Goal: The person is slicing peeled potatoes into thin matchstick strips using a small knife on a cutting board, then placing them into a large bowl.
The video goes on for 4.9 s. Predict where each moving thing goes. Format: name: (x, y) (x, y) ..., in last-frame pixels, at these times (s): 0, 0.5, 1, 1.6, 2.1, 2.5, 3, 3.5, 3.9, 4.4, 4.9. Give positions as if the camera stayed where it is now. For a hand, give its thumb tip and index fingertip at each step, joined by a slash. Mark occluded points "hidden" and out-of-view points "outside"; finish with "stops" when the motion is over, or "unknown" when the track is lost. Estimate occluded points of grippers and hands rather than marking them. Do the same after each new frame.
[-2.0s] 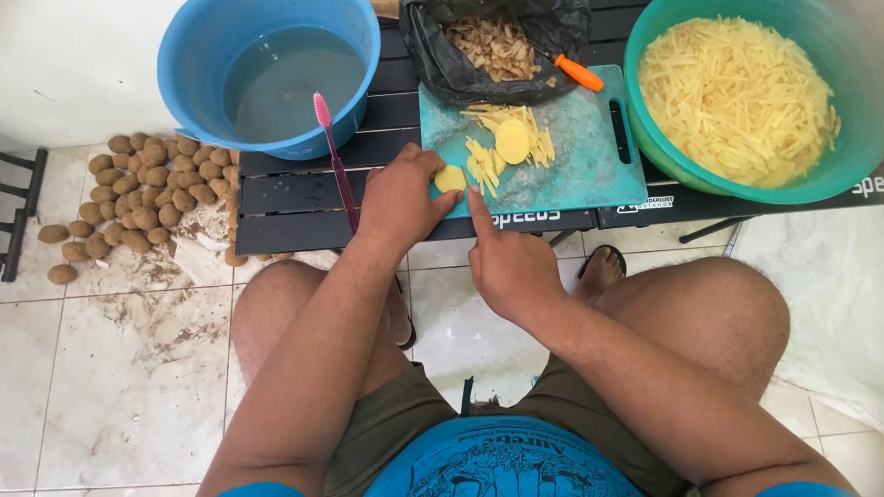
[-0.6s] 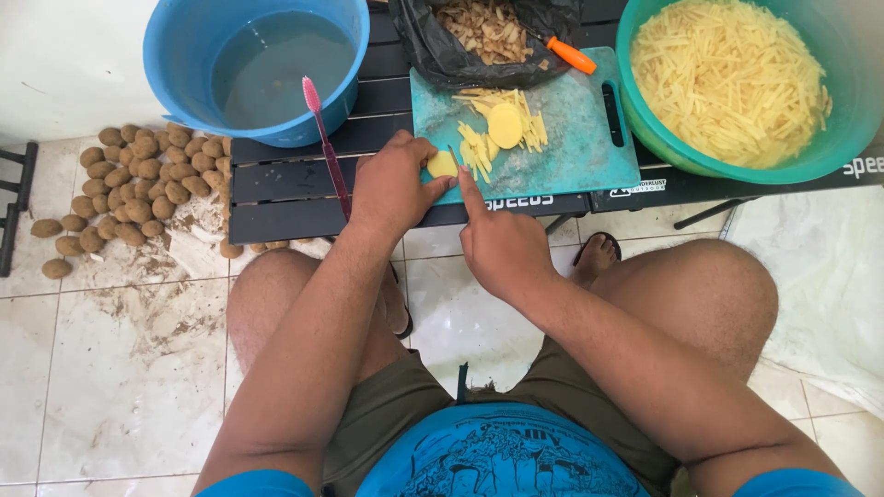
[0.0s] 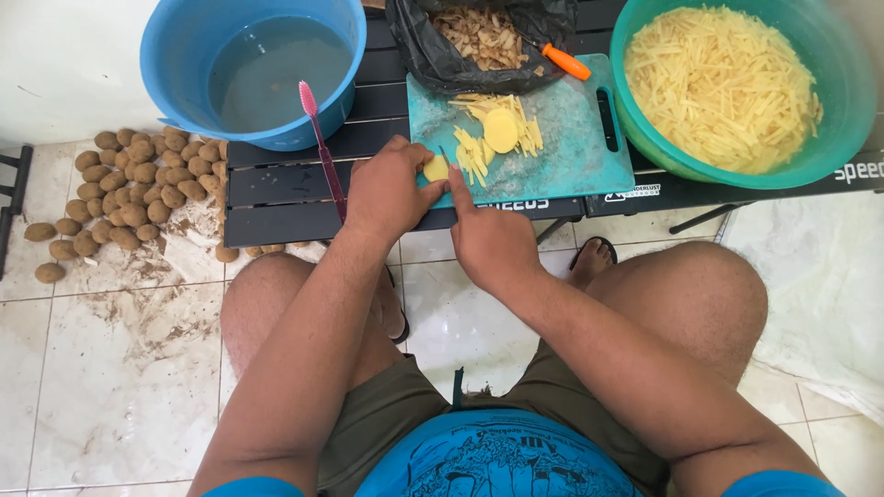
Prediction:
small knife with green blade: (450, 164) (454, 178) (450, 160) (448, 178) (452, 160) (450, 179) (450, 161) (447, 177) (444, 162) (446, 182) (442, 175)
right hand: (464, 219)/(459, 169) (475, 235)/(468, 183) (462, 216)/(460, 163) (463, 234)/(456, 178) (466, 215)/(462, 165) (468, 233)/(459, 180) (463, 214)/(458, 164) (464, 231)/(454, 178) (460, 217)/(454, 165) (467, 237)/(456, 187) (461, 231)/(450, 180)

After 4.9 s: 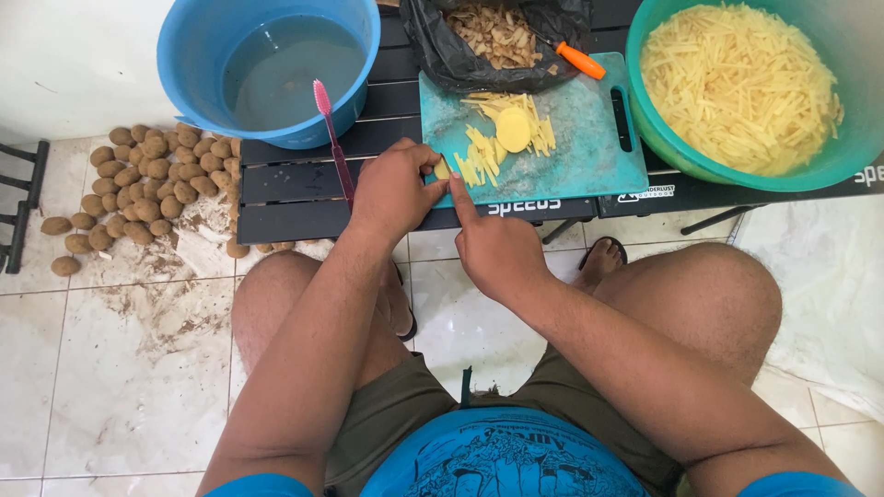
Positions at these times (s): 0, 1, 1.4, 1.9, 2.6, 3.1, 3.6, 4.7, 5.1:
right hand: (470, 229)/(460, 178) (478, 226)/(467, 175) (474, 224)/(466, 175) (481, 213)/(474, 164) (480, 227)/(467, 177) (475, 225)/(465, 178) (465, 219)/(459, 168) (472, 215)/(468, 163) (473, 227)/(463, 177)

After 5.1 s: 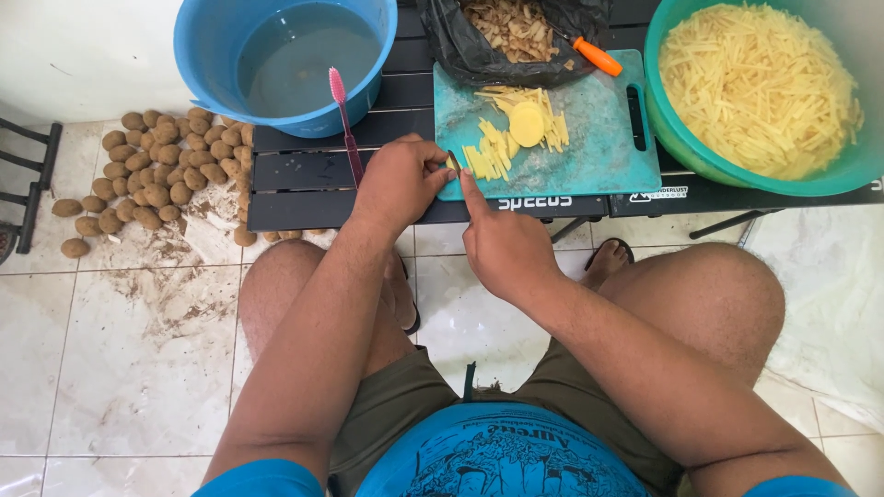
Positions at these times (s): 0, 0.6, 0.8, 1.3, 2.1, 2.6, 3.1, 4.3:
small knife with green blade: (461, 168) (456, 166) (452, 164) (467, 167) (468, 164) (461, 170) (459, 174) (493, 166)
left hand: (442, 176)/(443, 159) (442, 177)/(446, 163) (441, 178)/(443, 165) (434, 179)/(436, 178) (437, 174)/(432, 182) (440, 181)/(440, 183) (441, 180)/(442, 183) (457, 171)/(455, 169)
right hand: (480, 224)/(470, 173) (470, 221)/(466, 172) (468, 221)/(463, 170) (486, 219)/(478, 171) (488, 219)/(480, 169) (482, 224)/(472, 173) (479, 230)/(468, 176) (498, 192)/(491, 155)

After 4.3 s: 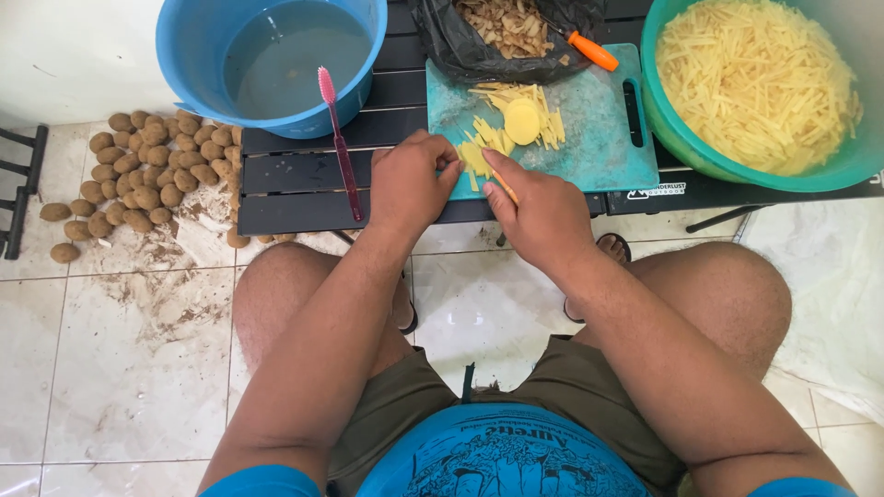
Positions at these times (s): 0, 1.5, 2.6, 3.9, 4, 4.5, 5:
small knife with green blade: (489, 166) (575, 161) (479, 178) (469, 165) (468, 162) (473, 169) (474, 170)
round potato slice: (522, 120) (522, 120) (440, 155) (449, 158) stops
left hand: (452, 170)/(450, 168) (494, 146)/(497, 123) (451, 178)/(438, 136) (459, 174)/(450, 144) stops
right hand: (493, 191)/(486, 155) (588, 182)/(579, 156) (505, 216)/(483, 176) (482, 222)/(476, 172) (482, 217)/(476, 167) (490, 226)/(483, 173) (486, 231)/(481, 172)

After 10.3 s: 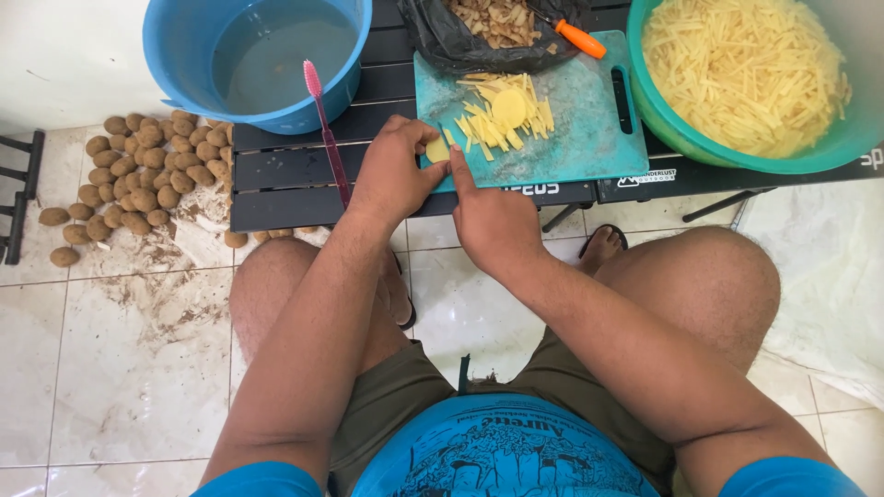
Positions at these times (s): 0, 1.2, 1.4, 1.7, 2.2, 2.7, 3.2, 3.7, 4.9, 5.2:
small knife with green blade: (452, 146) (462, 143) (451, 160) (448, 158) (453, 147) (462, 170) (456, 158) (448, 151) (456, 156) (447, 158)
right hand: (467, 200)/(462, 148) (477, 200)/(470, 148) (472, 215)/(461, 164) (466, 218)/(454, 163) (468, 203)/(461, 151) (482, 225)/(473, 171) (479, 217)/(470, 164) (466, 205)/(458, 155) (476, 210)/(469, 161) (467, 212)/(457, 162)

